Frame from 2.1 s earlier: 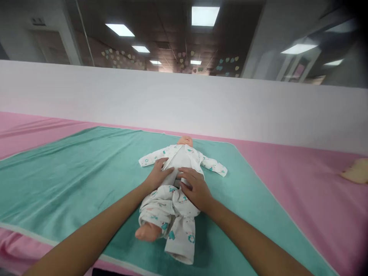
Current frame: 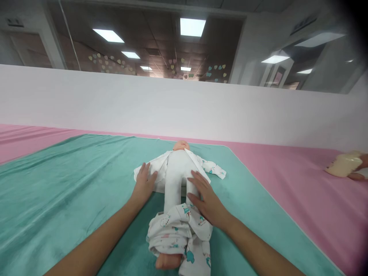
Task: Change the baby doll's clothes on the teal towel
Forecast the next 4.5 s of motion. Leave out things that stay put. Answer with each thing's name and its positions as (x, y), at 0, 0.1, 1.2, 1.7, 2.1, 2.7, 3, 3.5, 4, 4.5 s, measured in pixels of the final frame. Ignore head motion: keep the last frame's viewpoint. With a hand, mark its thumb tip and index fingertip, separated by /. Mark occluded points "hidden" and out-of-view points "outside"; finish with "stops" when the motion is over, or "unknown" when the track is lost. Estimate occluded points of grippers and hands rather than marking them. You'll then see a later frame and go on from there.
white patterned baby pants: (182, 232) (182, 232) (184, 218) (184, 216) (187, 219) (191, 218) (186, 206) (188, 196) stops
left hand: (156, 171)/(151, 164) (158, 172)/(156, 165) (174, 187)/(184, 192) (162, 180)/(155, 183) (164, 183)/(160, 187) (171, 182)/(168, 183) (172, 167)/(170, 169) (172, 162)/(171, 164) (173, 162)/(174, 155) (171, 162)/(172, 156)
right hand: (190, 195)/(188, 180) (194, 188)/(195, 174) (204, 190)/(202, 187) (206, 190)/(209, 190) (210, 186)/(206, 177) (207, 182)/(200, 170) (198, 173)/(187, 164) (200, 163)/(196, 160) (194, 163)/(187, 153) (195, 160)/(196, 163)

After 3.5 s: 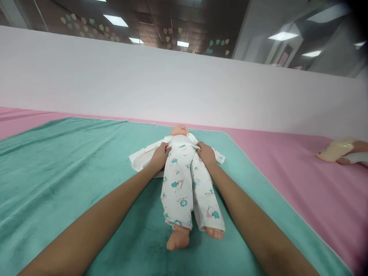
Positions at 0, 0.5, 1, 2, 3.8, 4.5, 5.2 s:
white patterned baby pants: (187, 182) (185, 185) (184, 184) (176, 183) (177, 186) (178, 189) (179, 184)
left hand: (170, 148)/(168, 150) (170, 148)/(171, 141) (168, 148)/(169, 142) (163, 160)/(167, 158) (165, 157)/(159, 154) (173, 155)/(168, 153) (166, 142)/(159, 146)
right hand: (199, 149)/(195, 146) (193, 149)/(186, 139) (194, 146)/(195, 149) (196, 155)/(193, 157) (194, 160)/(192, 154) (196, 158)/(197, 156) (192, 147)/(197, 151)

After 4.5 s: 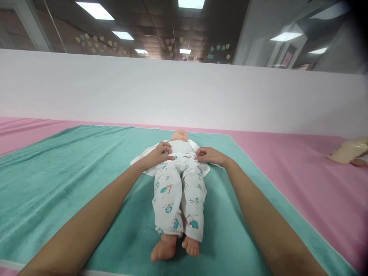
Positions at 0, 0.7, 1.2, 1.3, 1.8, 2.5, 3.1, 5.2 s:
baby doll: (181, 166) (181, 166) (180, 162) (180, 163) (182, 162) (183, 160) (182, 162) (182, 157)
white patterned baby pants: (180, 190) (180, 186) (181, 183) (180, 185) (182, 185) (183, 183) (182, 185) (182, 175)
left hand: (174, 157)/(170, 156) (168, 146)/(161, 149) (167, 148)/(163, 151) (166, 149)/(165, 151) (164, 169)/(170, 165) (165, 166)/(170, 159) (168, 166)/(171, 166) (168, 158)/(167, 151)
right hand: (196, 160)/(197, 159) (193, 149)/(198, 154) (193, 147)/(196, 153) (192, 148)/(197, 155) (198, 167)/(196, 163) (197, 162)/(197, 164) (199, 160)/(198, 160) (196, 158)/(197, 158)

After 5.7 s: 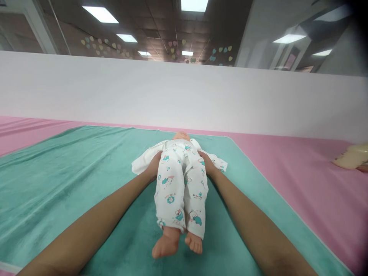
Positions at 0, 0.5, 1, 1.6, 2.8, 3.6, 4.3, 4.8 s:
right hand: (193, 158)/(194, 159) (195, 160)/(195, 159) (189, 150)/(188, 147) (188, 139)/(191, 146) unknown

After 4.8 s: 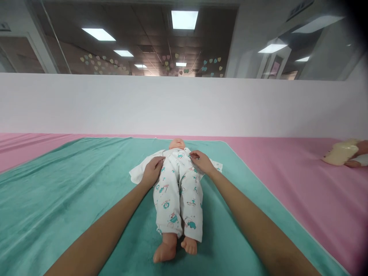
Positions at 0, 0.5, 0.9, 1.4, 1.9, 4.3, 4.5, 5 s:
left hand: (162, 161)/(166, 159) (163, 160)/(164, 159) (160, 160)/(161, 161) (163, 183)/(155, 196) (159, 175)/(152, 187) (148, 213)/(158, 204) (157, 183)/(160, 179) (159, 185)/(166, 185)
right hand: (192, 159)/(190, 155) (193, 158)/(193, 155) (193, 159)/(192, 157) (195, 179)/(199, 190) (194, 177)/(198, 184) outside outside (197, 171)/(201, 172)

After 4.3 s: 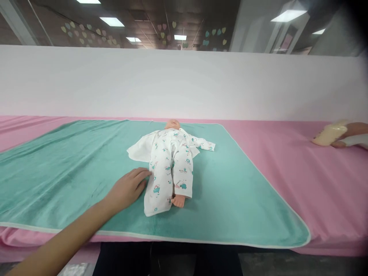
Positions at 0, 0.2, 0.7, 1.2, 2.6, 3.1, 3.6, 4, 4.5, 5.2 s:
white patterned baby pants: (170, 167) (170, 167) (170, 167) (170, 167) (174, 165) (176, 162) (175, 164) (171, 167) (170, 171) (170, 171)
left hand: (144, 180)/(152, 174) (152, 159)/(156, 156) (154, 161)/(161, 161) (146, 156)/(153, 157) (171, 162)/(174, 156) (174, 166)/(178, 156) (169, 165)/(174, 160) (157, 164)/(158, 169) (140, 148)/(137, 149) (152, 146)/(151, 149)
right hand: (225, 230)/(216, 228) (234, 229)/(224, 231) (190, 149)/(194, 150) (203, 151)/(207, 149) (179, 165)/(177, 161) (183, 160)/(182, 162) (186, 173)/(185, 169) (191, 166)/(190, 167) (199, 150)/(200, 151) (194, 145)/(193, 146)

